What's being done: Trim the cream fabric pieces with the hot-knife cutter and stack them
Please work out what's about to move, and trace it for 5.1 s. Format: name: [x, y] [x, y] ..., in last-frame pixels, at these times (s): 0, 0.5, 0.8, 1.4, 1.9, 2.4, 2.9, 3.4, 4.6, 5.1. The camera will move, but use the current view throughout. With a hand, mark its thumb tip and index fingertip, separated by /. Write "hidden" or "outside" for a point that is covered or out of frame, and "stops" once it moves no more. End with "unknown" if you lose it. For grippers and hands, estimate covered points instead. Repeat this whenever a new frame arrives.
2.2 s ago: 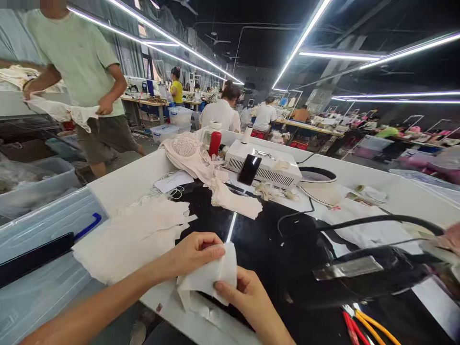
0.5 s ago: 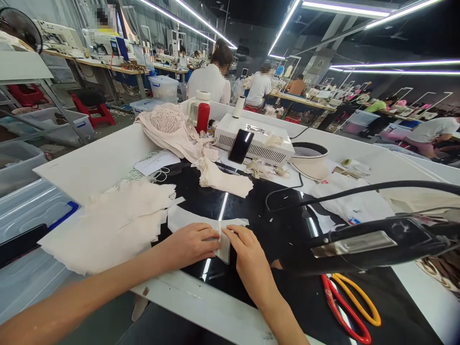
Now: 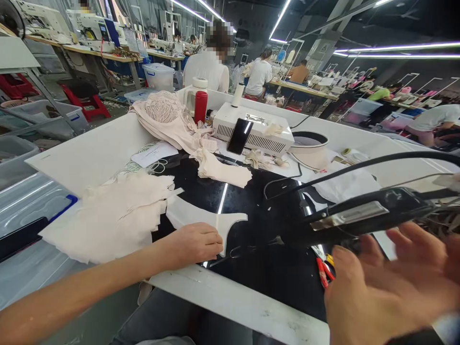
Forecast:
black hot-knife cutter: [352, 217] [347, 214] [330, 237] [304, 237] [303, 239] [304, 240] [303, 240] [303, 240] [297, 236] [316, 237]
left hand: [218, 251]/[219, 253] [220, 247]/[218, 256] [222, 249]/[222, 254] [223, 252]/[225, 257] [228, 251]/[226, 250] [226, 247]/[226, 253] [223, 252]/[228, 254] [223, 252]/[227, 254] [217, 251]/[226, 254] unknown
right hand: [331, 248]/[443, 237] [295, 215]/[339, 185] [278, 234]/[308, 208] [264, 235]/[290, 212] [262, 239]/[292, 214] [262, 239]/[292, 214] [262, 238]/[293, 214] [263, 236]/[296, 214] [257, 228]/[286, 214] unknown

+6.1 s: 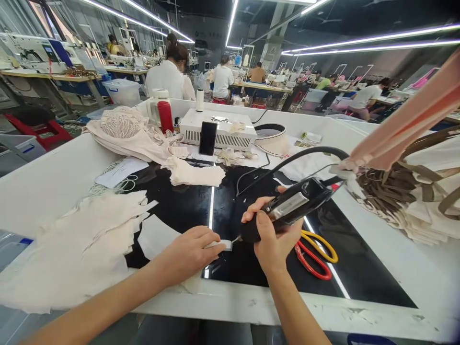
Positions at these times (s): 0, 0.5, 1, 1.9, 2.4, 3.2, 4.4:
black hot-knife cutter: [287, 208] [281, 207] [281, 206] [282, 208] [285, 214] [289, 219] [279, 207]
left hand: [218, 252]/[224, 248] [217, 256]/[226, 246] [215, 254]/[224, 244] [216, 252]/[225, 245] [217, 253]/[225, 245] [206, 248]/[214, 248] [209, 250]/[217, 246]
right hand: [254, 209]/[278, 192] [251, 209]/[272, 193] [250, 208]/[275, 190] [249, 209]/[275, 192] [254, 214]/[276, 196] [255, 220]/[278, 200] [247, 208]/[268, 192]

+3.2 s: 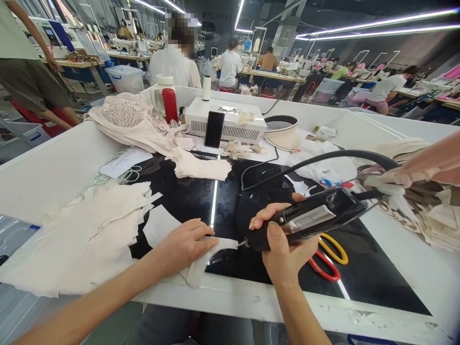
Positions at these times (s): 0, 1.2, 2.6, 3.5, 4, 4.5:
black hot-knife cutter: [305, 218] [294, 205] [298, 218] [308, 219] [299, 220] [304, 220]
right hand: [265, 218]/[293, 198] [257, 205]/[282, 189] [257, 218]/[283, 199] [265, 217]/[292, 198] [260, 216]/[287, 199] [262, 217]/[290, 201]

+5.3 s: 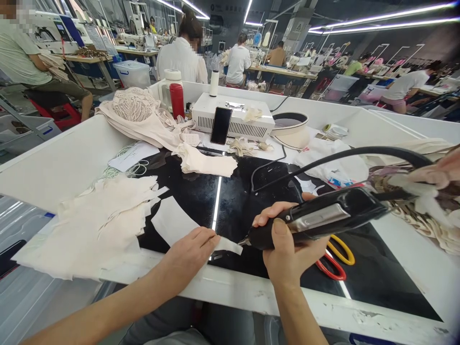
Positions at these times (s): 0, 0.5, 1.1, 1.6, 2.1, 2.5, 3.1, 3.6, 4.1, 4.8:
cream curved fabric piece: [190, 229] [189, 227] [189, 233] [193, 234] [194, 234] [193, 232] [192, 234] [193, 233] [193, 234] [200, 235]
black hot-knife cutter: [318, 218] [320, 231] [327, 241] [297, 218] [286, 209] [288, 219] [279, 230] [271, 219] [265, 209] [290, 221]
left hand: [203, 246]/[219, 239] [198, 244]/[216, 240] [220, 281]/[227, 250] [223, 284]/[228, 251] [222, 287]/[227, 253] [216, 283]/[223, 253] [211, 295]/[216, 259] [213, 295]/[216, 259] [213, 293]/[217, 259] [182, 249]/[200, 240]
right hand: [271, 214]/[304, 198] [267, 225]/[303, 208] [264, 235]/[300, 217] [255, 217]/[285, 197] [247, 210]/[273, 191] [243, 219]/[270, 197] [243, 227]/[271, 204] [235, 217]/[261, 197] [230, 212]/[254, 190] [256, 218]/[285, 193]

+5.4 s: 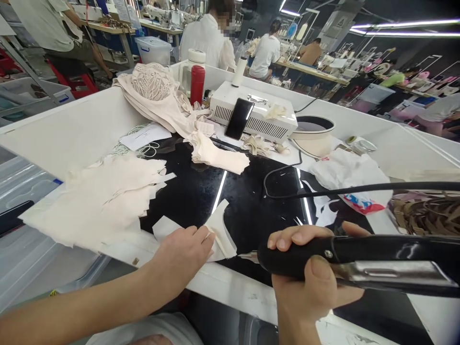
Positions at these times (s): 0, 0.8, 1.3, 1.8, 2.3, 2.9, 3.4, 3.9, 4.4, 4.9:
cream curved fabric piece: [205, 238] [201, 235] [200, 235] [198, 236] [196, 238] [195, 239] [197, 258] stops
black hot-knife cutter: [370, 263] [362, 264] [358, 266] [350, 259] [343, 253] [330, 239] [336, 255] [342, 256] [335, 254] [328, 244]
left hand: [198, 243]/[201, 250] [226, 252]/[234, 252] [222, 253]/[233, 252] [212, 259]/[228, 256] [209, 256]/[230, 255] [212, 261]/[230, 257] [217, 256]/[220, 249] [210, 237]/[217, 241] [212, 249]/[223, 248] [212, 249]/[224, 247]
right hand: [304, 245]/[347, 226] [293, 248]/[331, 230] [295, 250]/[333, 231] unknown

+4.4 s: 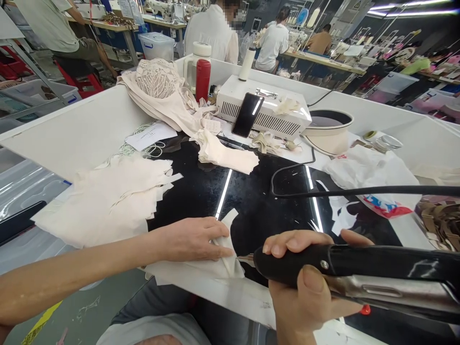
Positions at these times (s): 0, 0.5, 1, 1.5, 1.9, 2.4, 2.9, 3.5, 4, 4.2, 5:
black hot-knife cutter: [374, 276] [364, 263] [371, 283] [375, 286] [371, 273] [355, 254] [348, 244] [346, 247] [338, 243] [340, 238] [313, 216]
left hand: [220, 253]/[232, 252] [221, 252]/[234, 251] [221, 253]/[230, 251] [220, 260]/[233, 257] [220, 260]/[233, 256] [221, 263]/[233, 257] [221, 270]/[232, 260] [214, 229]/[227, 238] [209, 241]/[220, 240] stops
right hand: [304, 257]/[349, 238] [302, 245]/[350, 228] [303, 261]/[350, 238] [305, 267]/[350, 244] [304, 250]/[351, 232] [290, 234]/[334, 220] [284, 227]/[326, 212] [276, 231]/[319, 214] [270, 228]/[316, 214] [270, 224]/[316, 210] [262, 207]/[303, 196]

